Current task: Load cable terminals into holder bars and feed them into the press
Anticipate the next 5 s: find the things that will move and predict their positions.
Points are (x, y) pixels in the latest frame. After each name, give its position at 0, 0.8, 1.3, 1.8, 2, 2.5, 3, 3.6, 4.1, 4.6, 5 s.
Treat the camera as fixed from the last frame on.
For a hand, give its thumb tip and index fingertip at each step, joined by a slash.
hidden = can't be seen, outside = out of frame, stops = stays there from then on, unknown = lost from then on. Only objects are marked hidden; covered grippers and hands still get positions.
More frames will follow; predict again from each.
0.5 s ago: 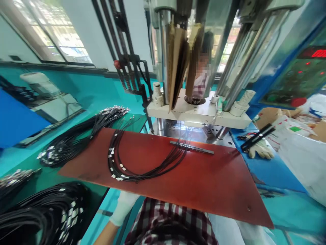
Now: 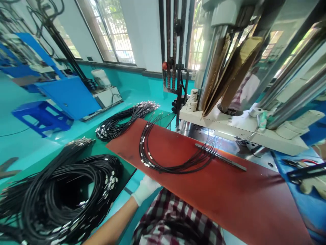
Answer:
metal holder bar: (220, 157) (220, 157) (220, 157) (220, 157) (220, 157) (217, 158) (198, 150) (212, 162) (219, 163) (215, 165) (217, 164)
black cable bundle: (147, 158) (162, 156) (203, 179) outside outside outside outside outside outside (248, 244) (245, 242)
left hand: (162, 184)/(159, 180) (133, 145)/(141, 144) (200, 206)/(196, 201) outside/(250, 219) (237, 150)/(240, 154) (203, 149)/(206, 145) (190, 154)/(188, 150) (217, 158)/(213, 174) (222, 162)/(217, 171) (218, 163)/(215, 173) (222, 166)/(212, 171)

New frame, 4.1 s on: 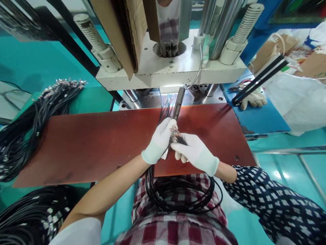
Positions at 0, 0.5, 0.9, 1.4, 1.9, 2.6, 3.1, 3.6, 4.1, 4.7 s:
black cable bundle: (208, 194) (208, 192) (207, 189) (209, 187) (208, 185) (208, 184) (207, 180) (209, 181) (210, 182) (210, 184)
right hand: (171, 144)/(175, 147) (170, 141)/(175, 146) (171, 143)/(176, 147) (175, 136)/(181, 142) (173, 139)/(178, 143) (178, 130)/(177, 137) (187, 130)/(183, 139) (192, 121)/(192, 133) (196, 120)/(195, 133) (177, 134)/(181, 138)

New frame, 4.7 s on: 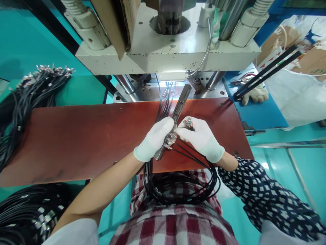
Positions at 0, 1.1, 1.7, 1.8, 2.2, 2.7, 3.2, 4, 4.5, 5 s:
metal holder bar: (173, 122) (177, 122) (179, 122) (179, 123) (178, 123) (181, 124) (178, 125) stops
left hand: (174, 120)/(173, 133) (177, 123)/(178, 133) (181, 127)/(174, 135) (180, 125)/(176, 134) (178, 123)/(179, 135) (182, 130)/(173, 137) (180, 127)/(175, 137) (182, 131)/(174, 139) stops
right hand: (178, 130)/(182, 134) (186, 126)/(187, 136) (184, 126)/(186, 134) (187, 124)/(187, 128) (192, 120)/(194, 128) (188, 123)/(191, 133) (201, 122)/(191, 126) (192, 124)/(193, 132) (197, 127)/(195, 131) (195, 130)/(196, 128)

